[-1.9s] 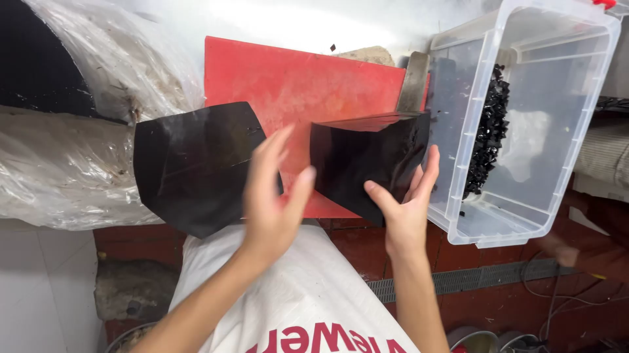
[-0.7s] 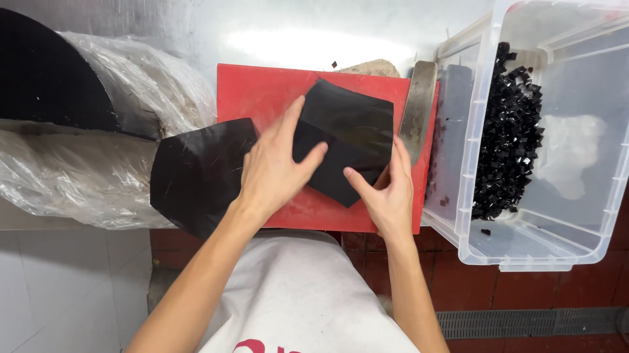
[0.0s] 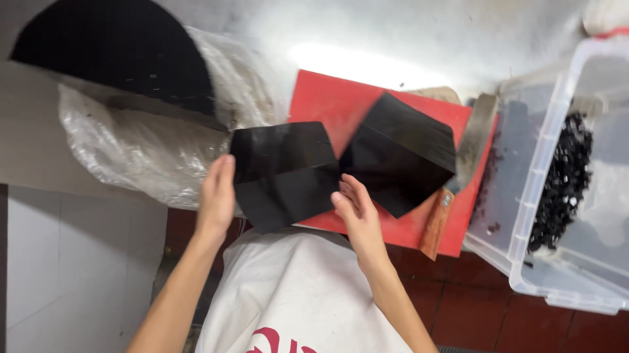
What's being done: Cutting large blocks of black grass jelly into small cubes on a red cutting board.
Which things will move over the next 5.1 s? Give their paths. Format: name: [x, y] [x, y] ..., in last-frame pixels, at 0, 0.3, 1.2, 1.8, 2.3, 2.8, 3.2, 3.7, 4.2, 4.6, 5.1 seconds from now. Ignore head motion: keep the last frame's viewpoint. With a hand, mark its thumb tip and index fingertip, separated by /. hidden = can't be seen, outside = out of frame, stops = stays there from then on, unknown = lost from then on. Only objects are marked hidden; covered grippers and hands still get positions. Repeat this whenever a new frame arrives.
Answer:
black grass jelly block: [398, 152] [398, 152] [398, 152] [398, 152] [398, 152] [398, 152] [425, 164] [427, 173] [398, 172] [401, 176] [391, 168]
black grass jelly block: [285, 175] [284, 183] [293, 175] [163, 169] [161, 152] [158, 160] stops
long knife with wooden handle: [462, 172] [462, 172] [462, 172] [462, 172] [462, 172] [462, 172] [469, 181] [452, 183] [483, 180] [448, 209] [412, 207]
left hand: [226, 160]/[231, 155] [228, 152]/[247, 148] [268, 198]/[224, 154] [108, 144]/[101, 111] [58, 167]/[75, 151] [322, 164]/[321, 129] [399, 102]/[406, 113] [413, 152]/[371, 128] [375, 176]/[363, 144] [380, 196]/[380, 173] [378, 180]/[376, 159]
right hand: [341, 195]/[345, 177] [341, 189]/[328, 183] [341, 203]/[340, 200] [183, 209]/[220, 184] [184, 191]/[222, 168] [434, 230]/[463, 217] [446, 235]/[467, 221] [438, 235]/[456, 211] [446, 261]/[467, 241] [427, 253]/[428, 252] [395, 278]/[412, 262]

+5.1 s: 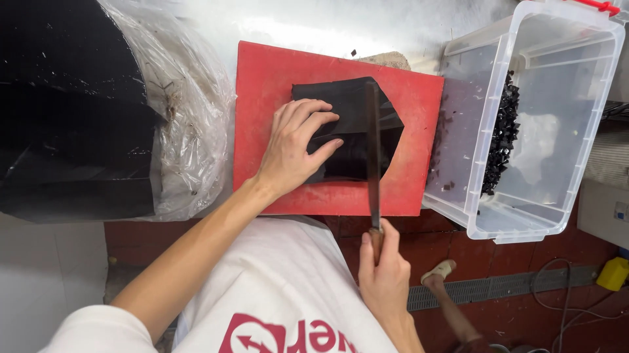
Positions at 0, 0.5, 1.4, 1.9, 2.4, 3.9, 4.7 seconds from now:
black grass jelly block: [349, 129] [349, 125] [346, 124] [345, 123] [344, 122] [322, 139] [310, 131]
long knife with wooden handle: [374, 167] [372, 175] [361, 179] [356, 165] [351, 152] [357, 154] [437, 147]
left hand: [337, 144]/[333, 122] [333, 143]/[331, 132] [332, 142]/[333, 133] [335, 142]/[334, 133] [337, 139]/[336, 130] [308, 154]/[307, 131] [298, 131]/[270, 107]
right hand: [366, 238]/[380, 220] [362, 244]/[377, 228] [356, 247]/[369, 230] [354, 233]/[363, 219] [348, 217]/[358, 203] [362, 217]/[369, 202] [424, 205]/[424, 193]

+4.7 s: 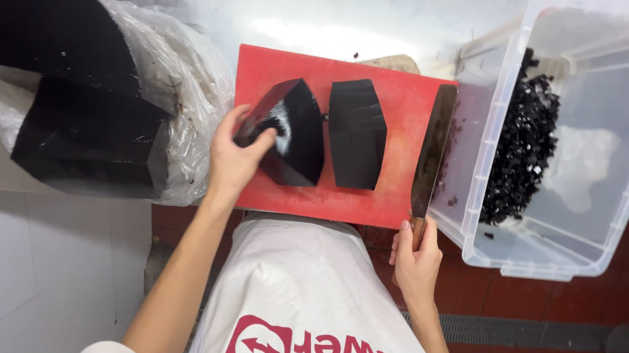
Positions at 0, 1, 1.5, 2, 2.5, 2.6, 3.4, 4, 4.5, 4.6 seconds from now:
black grass jelly block: [285, 133] [254, 138] [254, 138] [254, 138] [254, 138] [254, 138] [254, 138] [293, 133] [357, 132] [377, 134]
black grass jelly wedge: [357, 133] [337, 119] [360, 114] [3, 143] [57, 28] [66, 37] [63, 41] stops
long knife with wooden handle: [429, 162] [381, 143] [408, 167] [377, 149] [385, 155] [387, 156] [370, 143] [348, 150] [399, 162] [409, 167]
left hand: [272, 133]/[248, 107] [354, 124]/[294, 87] [316, 122]/[275, 84] outside outside [7, 23]/outside [226, 130]/[192, 83] [274, 131]/[254, 115] [359, 148]/[326, 102] [381, 155]/[348, 106]
right hand: [404, 224]/[408, 211] [378, 200]/[387, 182] [386, 205]/[387, 192] [366, 199]/[369, 199] [366, 200]/[369, 193] [364, 200]/[368, 192] [352, 203]/[365, 184] [335, 205]/[342, 187] [380, 210]/[382, 200] [390, 211]/[389, 209]

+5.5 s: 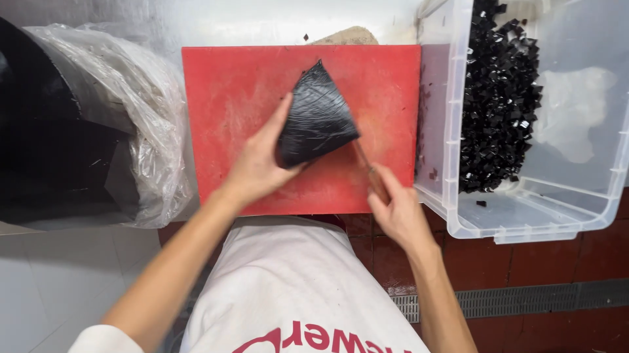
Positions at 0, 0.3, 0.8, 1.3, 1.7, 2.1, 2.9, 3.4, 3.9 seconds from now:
black grass jelly block: [316, 118] [301, 140] [308, 151] [295, 144] [294, 142] [293, 139] [287, 139] stops
long knife with wooden handle: [364, 162] [341, 177] [364, 157] [326, 156] [346, 160] [329, 162] [326, 161] [318, 148] [324, 153]
left hand: [308, 162]/[287, 90] [280, 184]/[275, 116] [307, 141]/[287, 110] [293, 136]/[266, 105] [291, 139]/[269, 108] [292, 135]/[270, 114] [288, 136]/[270, 114] stops
right hand: [374, 194]/[375, 166] [350, 221]/[353, 195] [354, 219]/[366, 196] [341, 215]/[346, 184] [351, 211]/[361, 212] [346, 224]/[350, 207] [341, 219]/[346, 206] [333, 204]/[341, 201] [341, 218]/[345, 207]

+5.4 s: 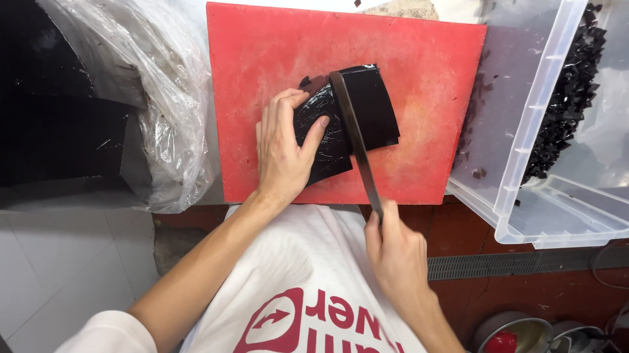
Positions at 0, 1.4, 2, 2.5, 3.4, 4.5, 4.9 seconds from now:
black grass jelly block: [320, 132] [318, 135] [311, 139] [316, 134] [310, 143] stops
long knife with wooden handle: [357, 145] [349, 138] [339, 156] [335, 155] [338, 165] [334, 147] [341, 151]
left hand: [323, 120]/[304, 96] [324, 124]/[305, 101] [312, 119]/[295, 101] [314, 118]/[297, 101] [302, 115]/[292, 105] [299, 114]/[293, 113] [302, 134]/[290, 115]
right hand: [373, 217]/[379, 206] [361, 195]/[359, 187] [358, 231]/[361, 209] [342, 201]/[349, 187] [357, 239]/[361, 214] [347, 200]/[340, 189] [360, 222]/[364, 202]

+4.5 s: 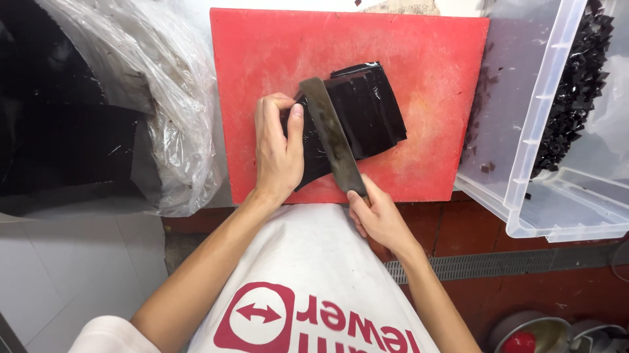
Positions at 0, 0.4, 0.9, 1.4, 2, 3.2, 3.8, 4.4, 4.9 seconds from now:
long knife with wooden handle: [334, 142] [340, 144] [343, 157] [329, 140] [334, 138] [320, 152] [327, 144] [343, 161] [324, 166]
left hand: [298, 109]/[292, 108] [301, 128]/[289, 110] [305, 125]/[292, 112] [306, 125]/[292, 112] [300, 125]/[293, 114] [304, 139]/[285, 124] [307, 151]/[287, 126] [301, 152]/[286, 128] [318, 174]/[275, 123]
right hand: [349, 194]/[341, 184] [361, 214]/[365, 194] [364, 226]/[366, 203] [343, 202]/[347, 190] [353, 191]/[344, 178] [341, 216]/[345, 202] [345, 196]/[338, 185] [358, 228]/[361, 210] [348, 228]/[346, 208]

